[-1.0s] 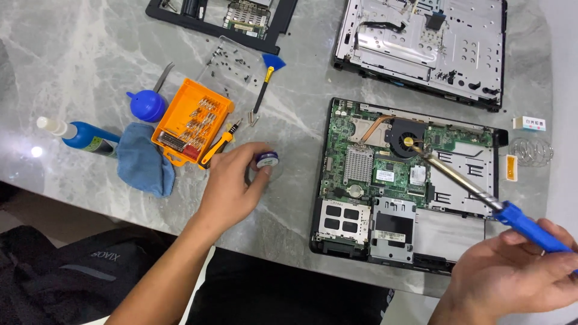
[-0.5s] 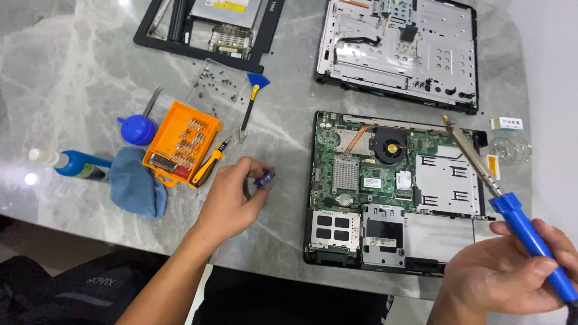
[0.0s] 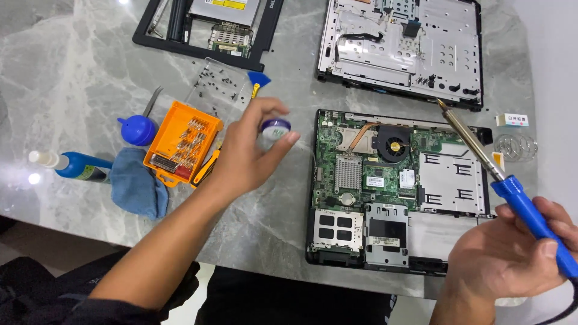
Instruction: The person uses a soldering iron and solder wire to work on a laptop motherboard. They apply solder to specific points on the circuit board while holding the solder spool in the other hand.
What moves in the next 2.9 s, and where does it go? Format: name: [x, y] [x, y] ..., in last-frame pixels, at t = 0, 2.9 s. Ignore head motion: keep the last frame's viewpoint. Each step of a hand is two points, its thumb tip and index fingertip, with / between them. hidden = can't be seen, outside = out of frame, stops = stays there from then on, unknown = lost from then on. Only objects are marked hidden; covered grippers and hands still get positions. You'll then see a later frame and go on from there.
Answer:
blue-handled soldering iron: [508, 188] [456, 241]
blue solder wire spool: [275, 129] [264, 113]
left hand: [296, 136]/[286, 113] [276, 105]/[270, 97]
right hand: [546, 241]/[557, 226] [469, 273]/[466, 251]

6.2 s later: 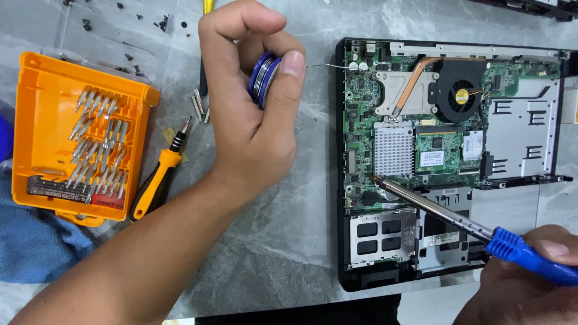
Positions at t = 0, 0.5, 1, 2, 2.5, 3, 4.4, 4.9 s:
blue-handled soldering iron: hidden [499, 244] [501, 246] [501, 247] [502, 251] [525, 242] [501, 235] [497, 232]
blue solder wire spool: [265, 79] [266, 79] [264, 80] [268, 82] [276, 87] [341, 134] [341, 141] [340, 140]
left hand: [290, 57]/[274, 34] [292, 57]/[277, 32] [290, 57]/[274, 32] [293, 62]/[279, 34] [314, 74]/[288, 36] [363, 143]/[361, 71] [358, 149]/[373, 71] [355, 151]/[372, 70]

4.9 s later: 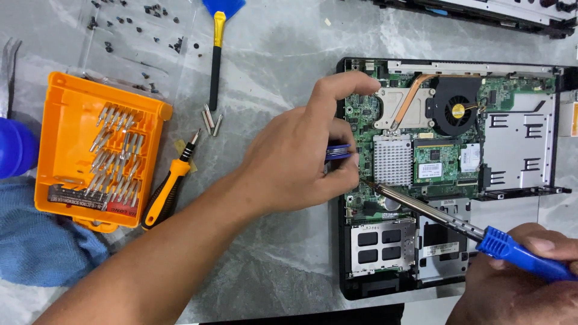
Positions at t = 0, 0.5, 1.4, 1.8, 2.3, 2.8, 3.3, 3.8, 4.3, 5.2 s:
blue-handled soldering iron: [492, 242] [494, 231] [544, 223] [577, 236] outside outside outside outside outside outside
blue solder wire spool: [338, 153] [339, 152] [301, 111] [269, 126] [259, 137] [255, 131] [255, 131] [255, 131] [255, 131] hidden
left hand: [352, 162]/[367, 88] [350, 162]/[369, 89] [324, 108]/[335, 82] [290, 134]/[282, 113] [289, 159]/[289, 121] [373, 237]/[377, 212] [344, 223]/[310, 170] [321, 207]/[299, 173] [279, 190]/[256, 153] outside
right hand: [535, 232]/[549, 250] [537, 233]/[555, 233] [560, 278]/[554, 261] [546, 266]/[549, 284] outside outside outside outside outside [574, 226]/[570, 212]

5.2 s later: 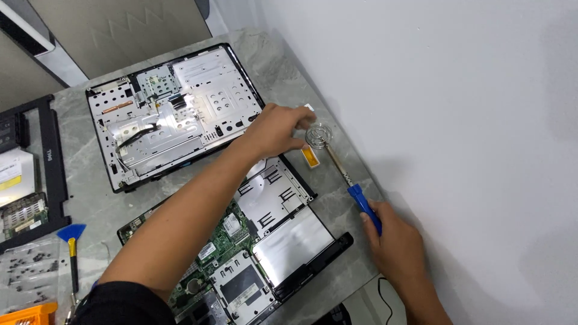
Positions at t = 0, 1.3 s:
left hand: [306, 151]/[312, 122] [314, 137]/[318, 124]

